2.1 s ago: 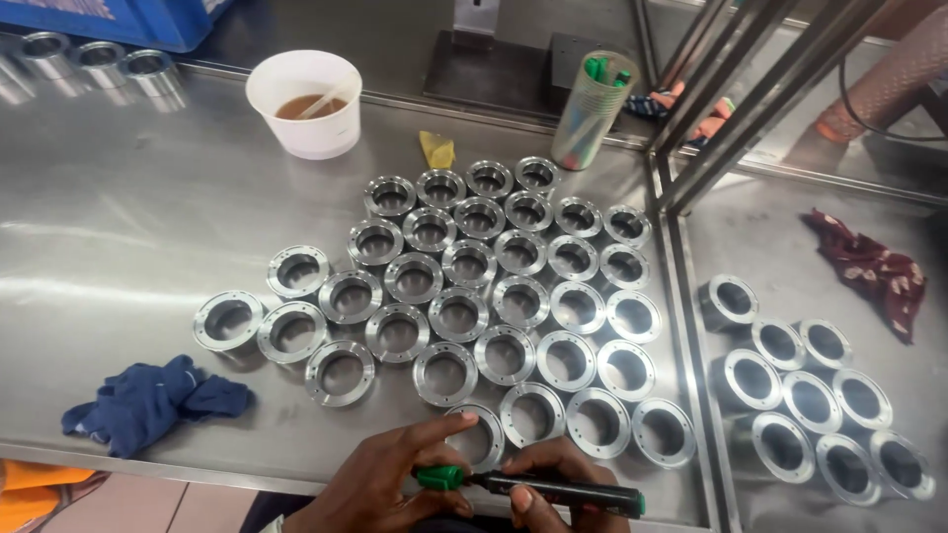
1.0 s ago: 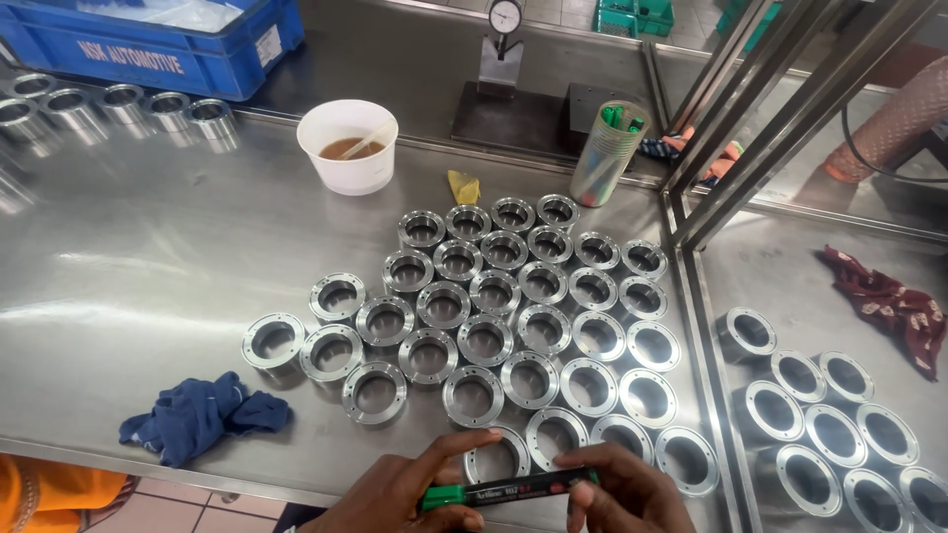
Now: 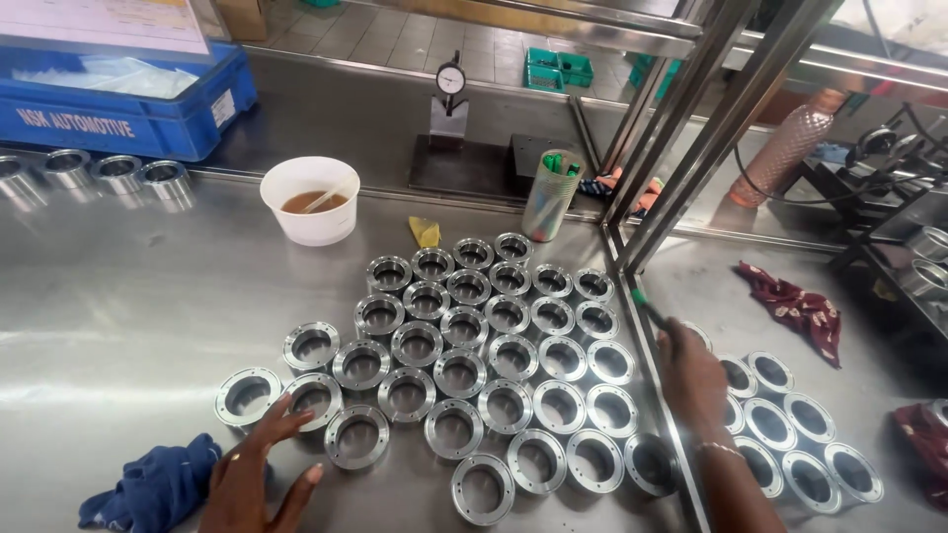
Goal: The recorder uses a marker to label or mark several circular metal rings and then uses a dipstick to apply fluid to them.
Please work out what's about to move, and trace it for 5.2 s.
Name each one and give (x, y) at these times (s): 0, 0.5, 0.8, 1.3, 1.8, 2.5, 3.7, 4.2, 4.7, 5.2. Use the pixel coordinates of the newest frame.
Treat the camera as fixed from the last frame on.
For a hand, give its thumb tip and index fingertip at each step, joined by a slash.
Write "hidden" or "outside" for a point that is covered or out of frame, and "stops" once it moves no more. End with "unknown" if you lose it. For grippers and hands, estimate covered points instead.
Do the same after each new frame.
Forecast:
black marker with green cap: (655, 315) (633, 329) (623, 327) (605, 323) stops
thin plastic dipstick: (324, 195) (324, 195) (324, 195) (324, 195) (319, 183) (323, 193) (323, 193) (343, 187) (318, 330) (300, 347)
left hand: (321, 465)/(294, 402) (256, 455)/(232, 403) (252, 432)/(205, 383) (242, 436)/(222, 411) (268, 445)/(253, 427) (251, 444)/(244, 418) (264, 435)/(256, 416) (209, 436)/(204, 404) (231, 430)/(178, 387) (226, 429)/(179, 387)
right hand: (663, 334)/(672, 318) (642, 353)/(645, 335) (544, 298)/(543, 283) (345, 183)/(348, 173) (335, 178)/(337, 166) (326, 184)/(341, 174) (332, 187)/(346, 180) (354, 177)/(366, 172) (361, 311)/(366, 312) (339, 330)/(348, 329)

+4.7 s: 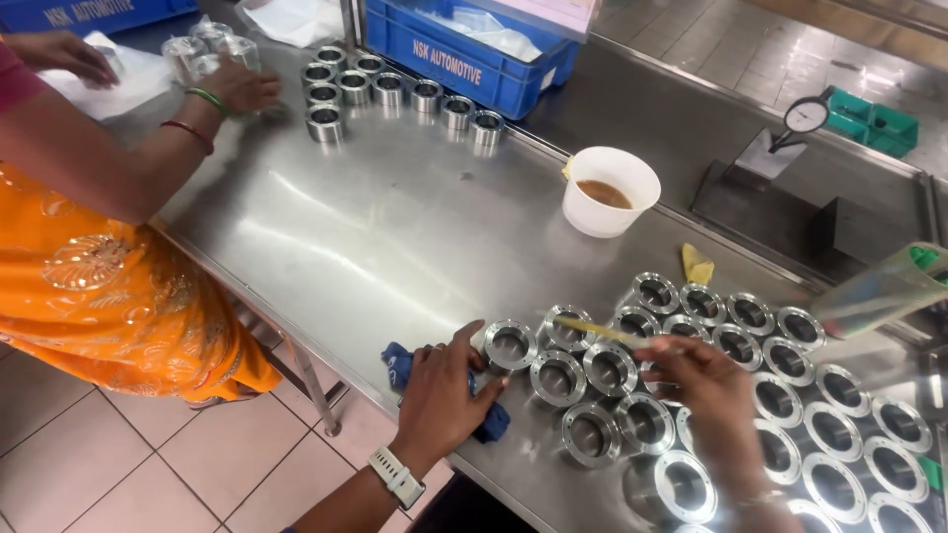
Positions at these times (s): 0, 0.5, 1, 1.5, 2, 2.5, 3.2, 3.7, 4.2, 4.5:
thin plastic dipstick: (604, 332) (577, 337) (577, 340) (554, 355) (555, 352) (588, 367) (623, 328) (611, 329) (640, 332) (640, 337)
steel ring: (510, 345) (510, 345) (510, 345) (510, 345) (510, 345) (510, 339) (510, 328) (510, 322) hidden hidden
left hand: (505, 383)/(478, 323) (502, 379)/(480, 323) (501, 378)/(480, 323) (500, 377)/(480, 321) (501, 378)/(482, 321) (514, 372)/(501, 312) (514, 363)/(506, 303) (515, 355)/(514, 296) (555, 348)/(555, 295) (566, 352)/(573, 301)
right hand: (666, 339)/(659, 339) (629, 343)/(629, 344) (624, 345)/(625, 345) (604, 358)/(602, 355) (605, 357)/(604, 354) (635, 371)/(633, 367) (662, 338)/(659, 336) (648, 335)/(645, 333) (691, 342)/(689, 341) (686, 344)/(686, 344)

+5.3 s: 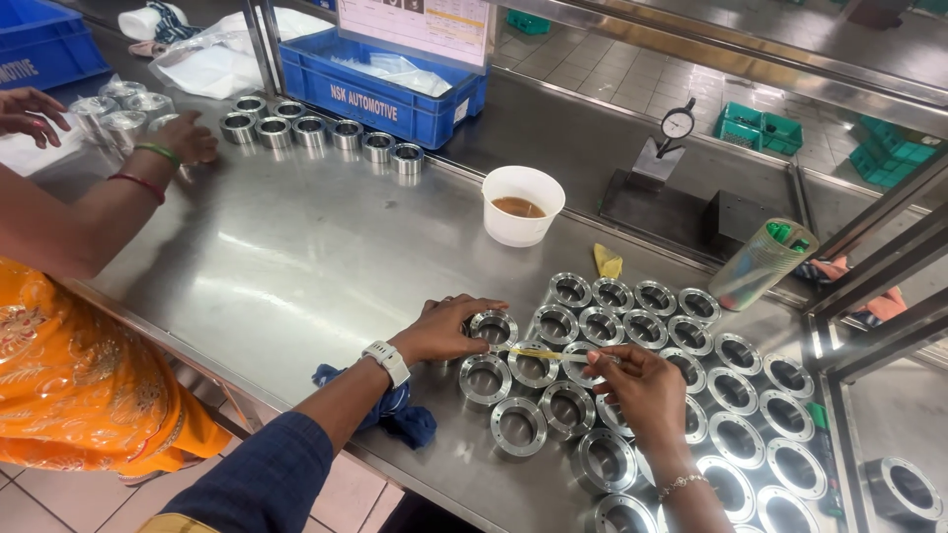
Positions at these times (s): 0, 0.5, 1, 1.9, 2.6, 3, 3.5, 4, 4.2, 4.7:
thin plastic dipstick: (557, 355) (549, 356) (551, 367) (525, 380) (559, 401) (560, 403) (585, 393) (582, 392) (595, 384) (604, 381)
left hand: (484, 354)/(504, 307) (485, 355)/(507, 315) (484, 402)/(498, 328) (479, 412)/(495, 340) stops
right hand: (593, 355)/(596, 356) (591, 356)/(592, 356) (597, 369)/(598, 368) (570, 380)/(570, 378) (607, 403)/(606, 400) (608, 404)/(608, 402) (629, 401)/(629, 400) (629, 396)/(632, 398) (642, 394)/(644, 395) (652, 391)/(654, 390)

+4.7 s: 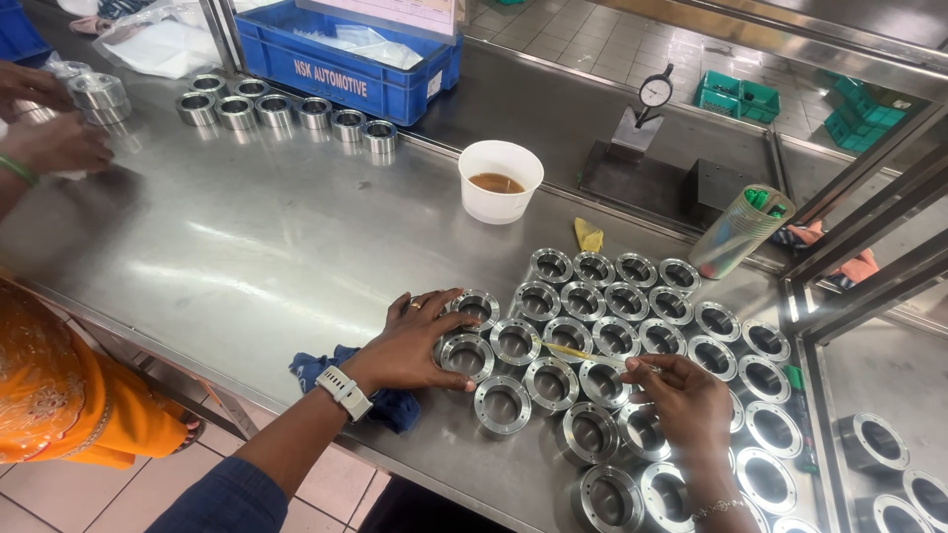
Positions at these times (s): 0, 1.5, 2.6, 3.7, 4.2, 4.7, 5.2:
thin plastic dipstick: (587, 357) (647, 346) (602, 316) (586, 295) (598, 290) (596, 293) (606, 287)
steel ring: hidden (388, 270) (353, 236) stops
steel ring: (474, 311) (447, 274) (399, 236) stops
steel ring: (465, 358) hidden (341, 274) stops
steel ring: (514, 342) (461, 314) (391, 270) stops
left hand: (469, 394)/(476, 321) (451, 316)/(448, 278) (535, 326)/(536, 267) (535, 325)/(530, 260) (534, 330)/(535, 264) (533, 329)/(534, 270) (533, 328)/(536, 274)
right hand: (634, 364)/(636, 362) (702, 365)/(700, 365) (642, 322)/(645, 323) (619, 297)/(621, 300) (629, 289)/(632, 293) (630, 292)/(634, 295) (640, 288)/(643, 292)

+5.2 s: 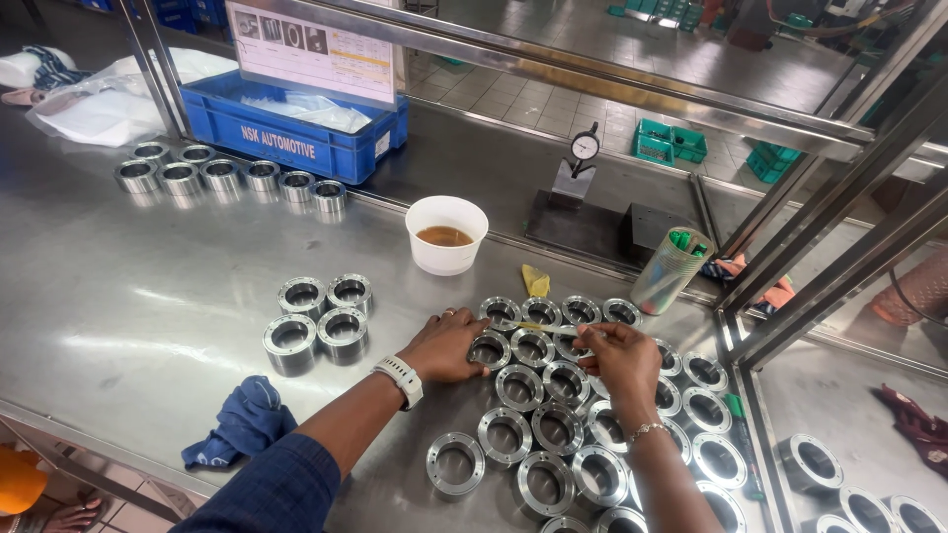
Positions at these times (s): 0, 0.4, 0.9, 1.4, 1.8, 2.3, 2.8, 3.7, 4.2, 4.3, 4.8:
thin plastic dipstick: (551, 329) (559, 319) (538, 307) (527, 307) (586, 346) (593, 355) (565, 344) (587, 376) (586, 377) (577, 383) (573, 382)
right hand: (582, 327)/(586, 331) (590, 316)/(595, 320) (567, 304)/(573, 306) (558, 303)/(562, 305) (621, 349)/(625, 350) (629, 361)/(635, 362) (601, 344)/(605, 346) (626, 377)/(630, 377) (626, 384)/(630, 383) (618, 389)/(622, 387) (610, 385)/(614, 384)

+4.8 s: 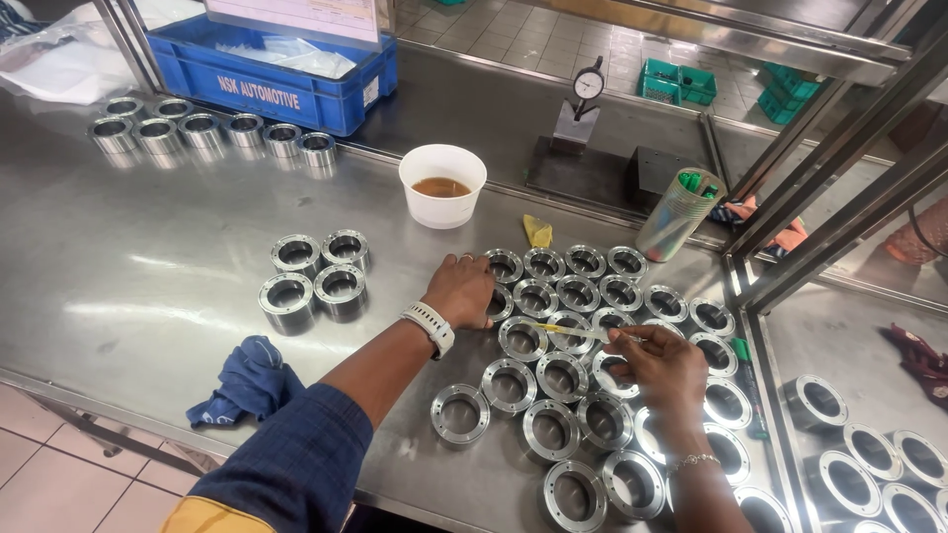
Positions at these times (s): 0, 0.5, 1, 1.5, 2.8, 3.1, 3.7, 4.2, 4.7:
thin plastic dipstick: (575, 332) (568, 329) (558, 351) (575, 348) (657, 359) (613, 303) (598, 283) (584, 254) (561, 256)
steel ring: (498, 303) (497, 303) (497, 303) (497, 303) hidden (395, 281) (369, 278) stops
steel ring: (504, 266) (504, 266) (504, 266) (504, 266) (493, 262) (407, 246) (388, 244) stops
steel ring: (535, 298) (535, 298) (535, 298) (535, 298) (518, 296) (429, 280) (410, 278) stops
steel ring: (523, 339) (523, 339) (523, 339) (523, 339) (498, 334) (400, 318) (386, 316) stops
left hand: (487, 326)/(482, 289) (487, 327)/(480, 288) (487, 325)/(481, 288) (487, 324)/(481, 287) (491, 325)/(509, 290) (405, 314)/(417, 277) (386, 309)/(394, 281) stops
right hand: (613, 334)/(617, 333) (610, 332)/(616, 330) (608, 351)/(609, 349) (620, 356)/(623, 352) (710, 374)/(710, 370) (660, 311)/(661, 311) (633, 281)/(639, 284) (612, 250)/(618, 254) (597, 254)/(603, 256)

